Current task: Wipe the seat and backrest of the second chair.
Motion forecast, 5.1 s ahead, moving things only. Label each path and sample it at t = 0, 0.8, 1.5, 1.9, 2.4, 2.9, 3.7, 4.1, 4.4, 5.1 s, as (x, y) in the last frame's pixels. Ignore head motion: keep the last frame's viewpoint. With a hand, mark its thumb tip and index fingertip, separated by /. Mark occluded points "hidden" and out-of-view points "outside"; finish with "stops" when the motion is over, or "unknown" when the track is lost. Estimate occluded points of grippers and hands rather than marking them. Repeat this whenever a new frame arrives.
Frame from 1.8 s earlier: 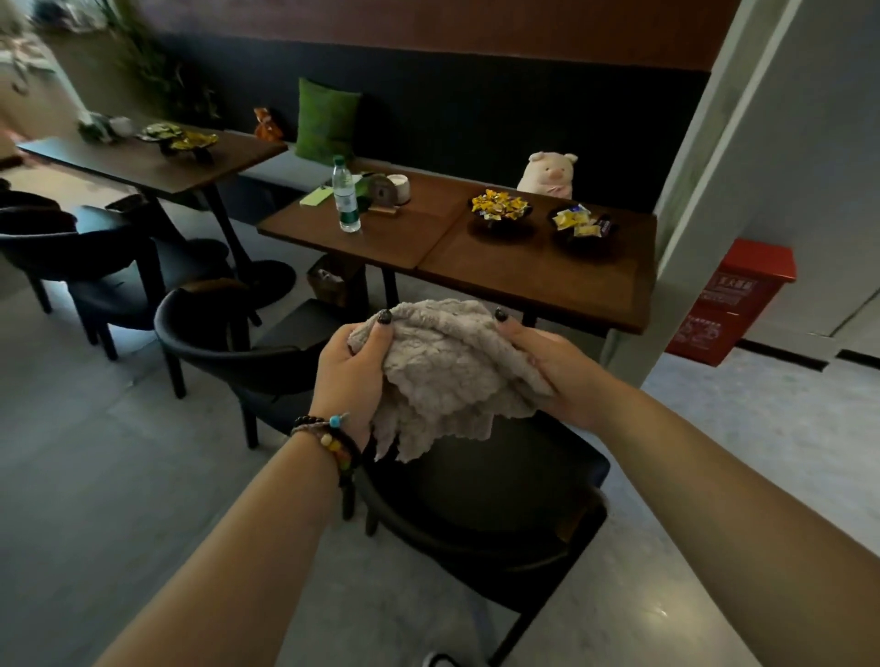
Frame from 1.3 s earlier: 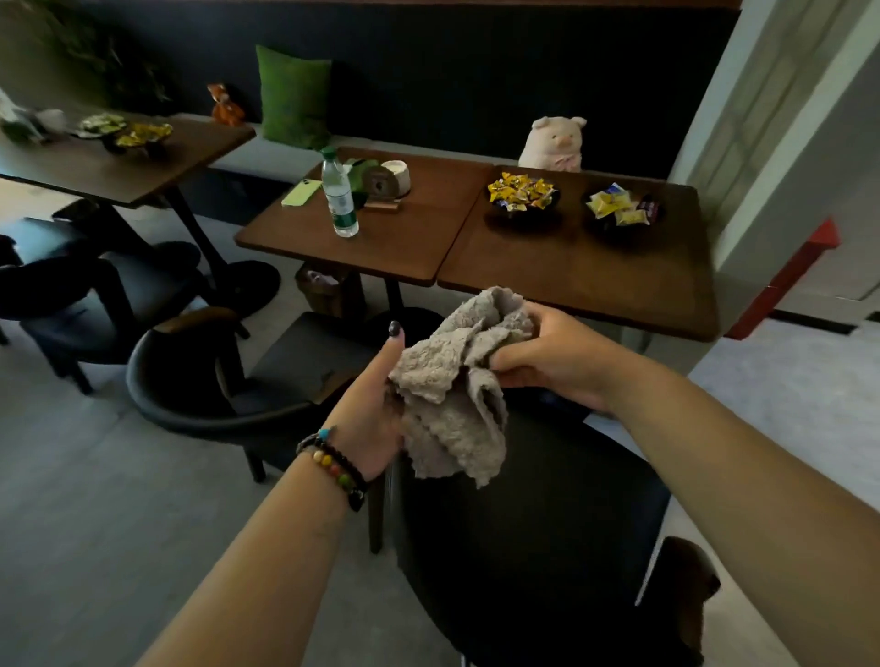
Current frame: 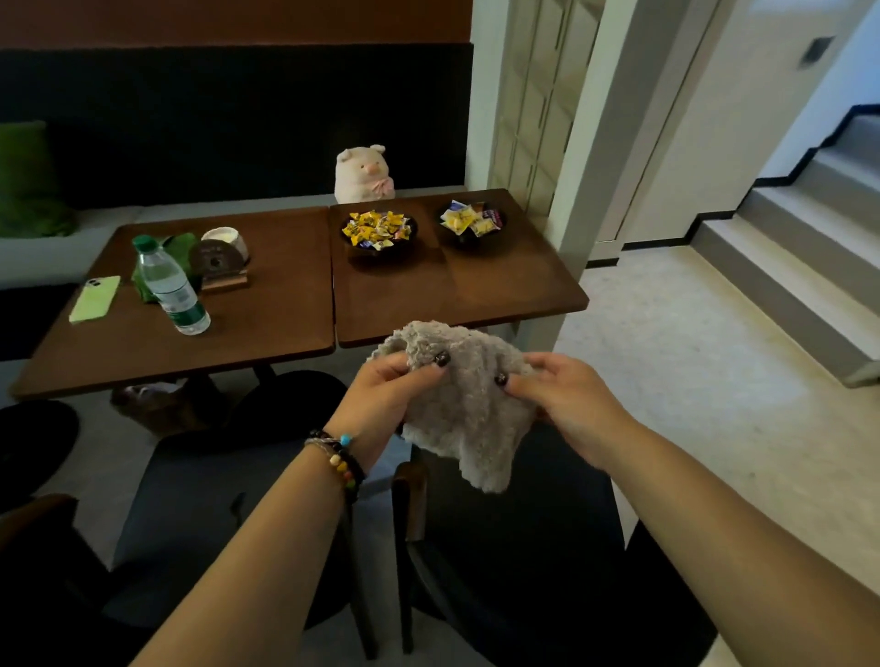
grey fluffy cloth: (461, 396) (456, 423) (427, 507) (420, 504) (437, 474) (461, 460) (497, 457) (506, 486) (408, 495) (245, 566)
black chair with wooden armrests: (529, 536) (529, 536) (523, 539) (519, 533) (528, 506) (533, 478) (556, 469) stops
left hand: (440, 364)/(452, 358) (428, 428)/(416, 426) (454, 549)/(411, 491) (442, 539)/(409, 527) (454, 506)/(429, 494) (483, 490)/(461, 481) (487, 476)/(480, 466) (504, 509)/(476, 478) (356, 522)/(342, 495) (201, 601)/(207, 576)
right hand: (497, 378)/(499, 359) (480, 411)/(479, 370) (591, 633)/(645, 576) (623, 630)/(662, 636) (646, 567)/(677, 566) (664, 516)/(684, 509) (632, 482)/(657, 446) (517, 476)/(498, 442) (425, 478)/(427, 464) (231, 573)/(270, 528)

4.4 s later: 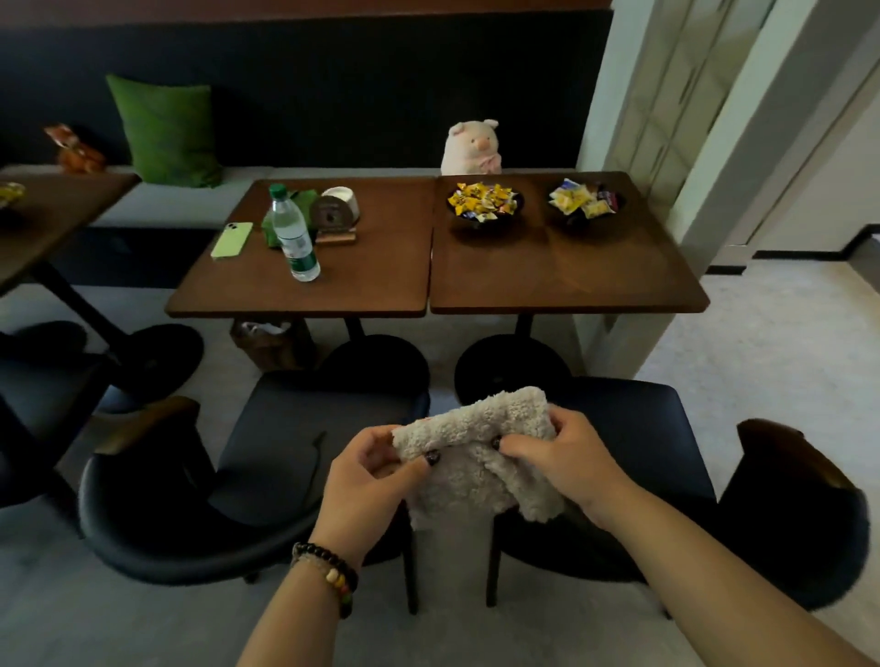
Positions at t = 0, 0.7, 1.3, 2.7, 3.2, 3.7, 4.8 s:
grey fluffy cloth: (477, 454) (317, 487) (358, 433) (381, 431) (380, 438) (374, 436) (344, 459)
left hand: (424, 466)/(414, 439) (279, 507)/(286, 488) (291, 497)/(288, 514) stops
right hand: (496, 441)/(500, 428) (305, 490)/(342, 460) (362, 430)/(372, 397) (350, 459)/(362, 442) (359, 439)/(372, 437) (360, 432)/(365, 441) (333, 472)/(332, 463)

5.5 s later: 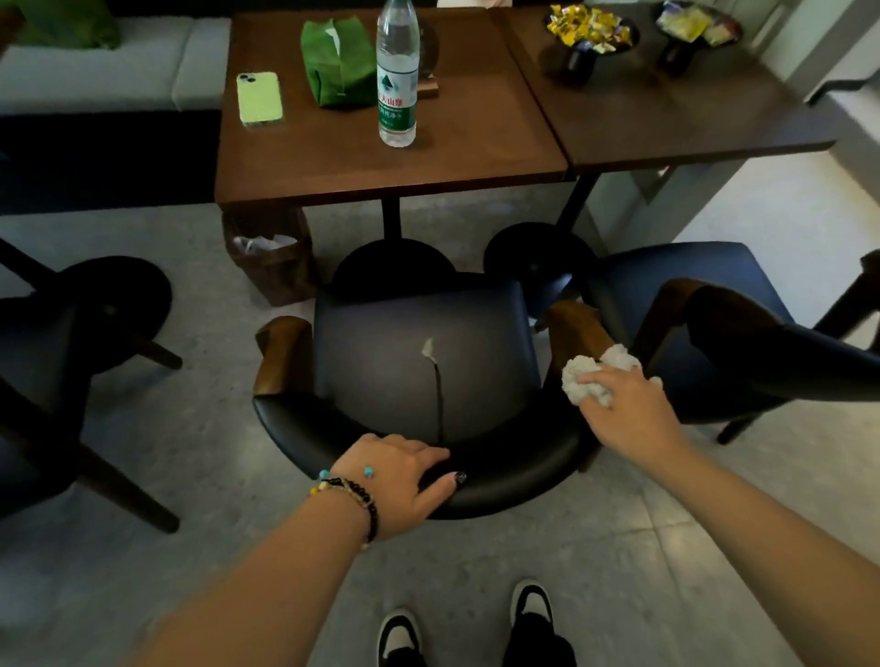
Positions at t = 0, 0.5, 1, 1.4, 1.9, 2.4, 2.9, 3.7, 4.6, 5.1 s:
grey fluffy cloth: (598, 375) (586, 387) (572, 395) (554, 419) (537, 426) (487, 472) (551, 435) (514, 454) (373, 455) (335, 443)
left hand: (457, 474)/(449, 444) (458, 470)/(443, 445) (455, 459)/(439, 451) (454, 460)/(437, 452) (445, 452)/(436, 448) (436, 431)/(448, 413) (565, 485)/(531, 421) (547, 479)/(513, 435) (390, 470)/(385, 444) (344, 460)/(348, 433)
right hand: (585, 394)/(576, 374) (559, 411)/(556, 389) (541, 412)/(542, 404) (517, 427)/(520, 431) (503, 421)/(505, 434) (481, 392)/(480, 387) (565, 381)/(560, 369) (548, 384)/(553, 391) (548, 379)/(554, 392) (429, 446)/(428, 444)

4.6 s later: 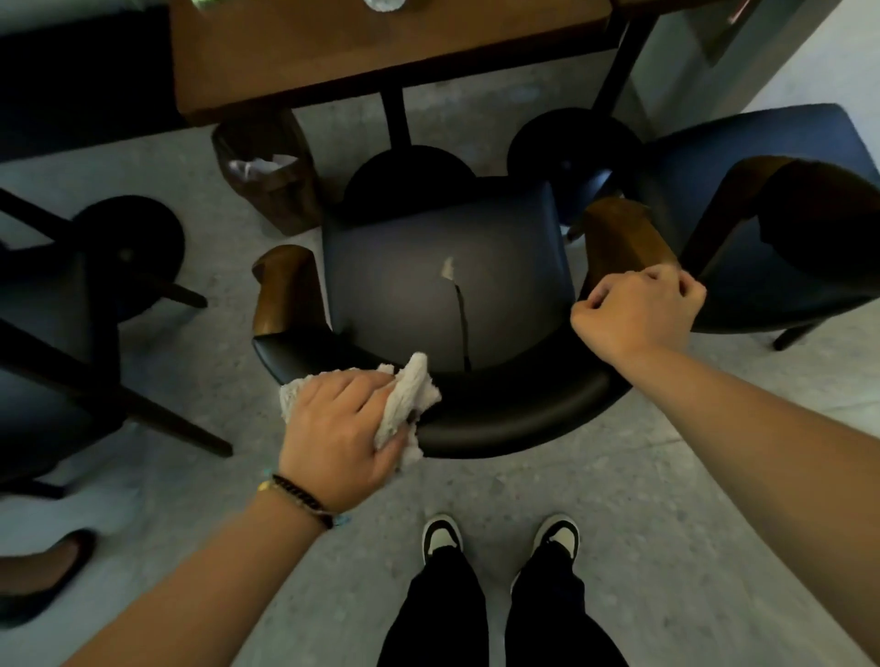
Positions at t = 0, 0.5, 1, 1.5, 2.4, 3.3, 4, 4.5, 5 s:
grey fluffy cloth: (385, 399) (342, 387) (326, 365) (282, 378) (374, 277) (213, 239) (285, 268) (305, 257) (291, 250)
left hand: (404, 415)/(397, 385) (353, 405)/(356, 376) (338, 369)/(336, 358) (235, 367)/(258, 353) (330, 244)/(350, 215) (173, 200)/(190, 226) (210, 269)/(218, 264) (256, 288)/(273, 294) (243, 304)/(255, 302)
right hand: (583, 298)/(590, 313) (447, 385)/(446, 381) (407, 382)/(411, 384) (377, 360)/(375, 355) (395, 271)/(393, 271) (378, 195)/(370, 147) (282, 281)/(298, 287) (295, 247)/(296, 255) (282, 248)/(285, 247)

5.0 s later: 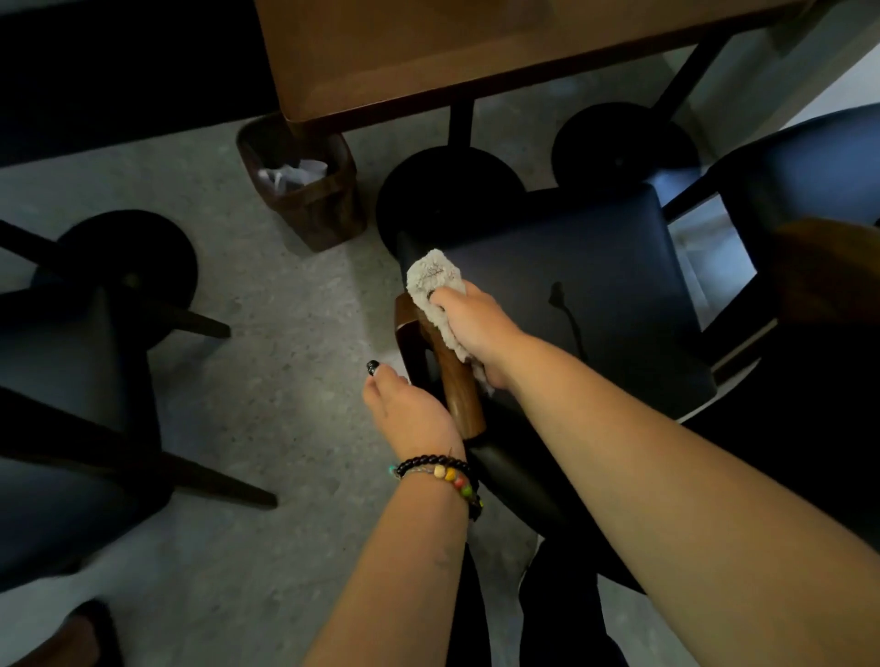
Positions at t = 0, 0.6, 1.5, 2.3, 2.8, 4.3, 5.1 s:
grey fluffy cloth: (439, 296) (444, 331) (435, 352) (405, 363) (497, 368) (494, 398) (595, 480)
left hand: (388, 372)/(387, 363) (390, 376)/(385, 356) (361, 320)/(390, 280) (411, 400)/(417, 402) (489, 365)/(473, 291) (450, 386)/(474, 378) (462, 387)/(408, 353)
right hand: (435, 295)/(424, 290) (442, 324)/(427, 309) (480, 332)/(470, 254) (485, 351)/(479, 345) (545, 310)/(536, 277) (489, 382)/(476, 393) (594, 458)/(556, 425)

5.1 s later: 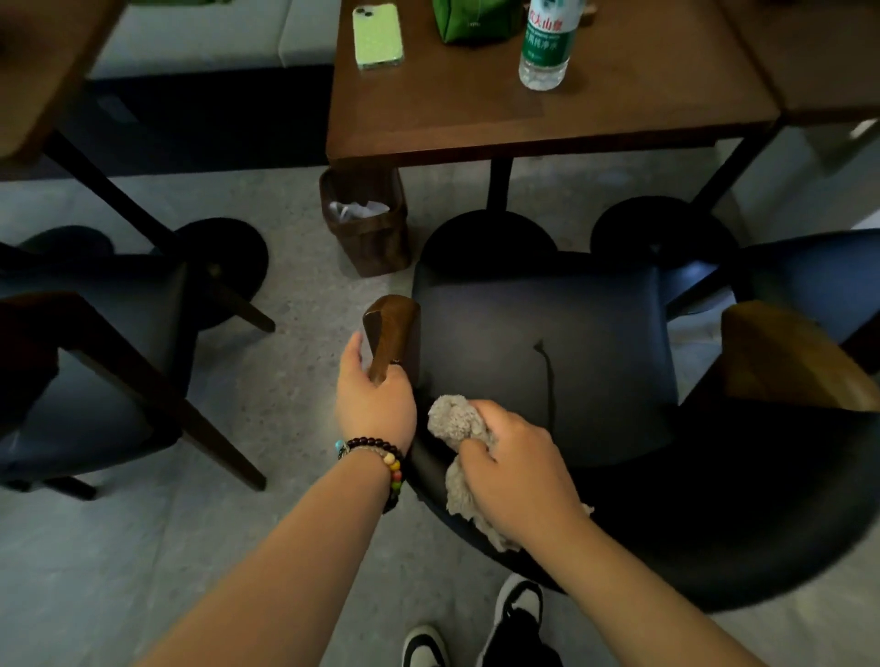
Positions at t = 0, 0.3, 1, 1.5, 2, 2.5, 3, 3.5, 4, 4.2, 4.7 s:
grey fluffy cloth: (465, 454) (463, 459) (454, 489) (439, 532) (347, 448) (386, 430) (386, 447) (398, 506) (394, 479) (397, 537) (435, 522)
left hand: (389, 361)/(358, 328) (419, 355)/(435, 345) (389, 385)/(405, 376) (426, 548)/(388, 533) (357, 455)/(324, 433) (406, 448)/(372, 410) (422, 449)/(383, 441) (328, 511)/(412, 453) (378, 457)/(379, 428) (385, 456)/(361, 421) (392, 443)/(395, 433)
right hand: (466, 433)/(449, 404) (463, 434)/(447, 417) (439, 483)/(436, 484) (412, 545)/(422, 465) (420, 508)/(423, 462) (422, 511)/(425, 466) (425, 529)/(450, 500) (428, 536)/(408, 529) (411, 524)/(390, 505) (419, 545)/(404, 514) (403, 526)/(366, 497)

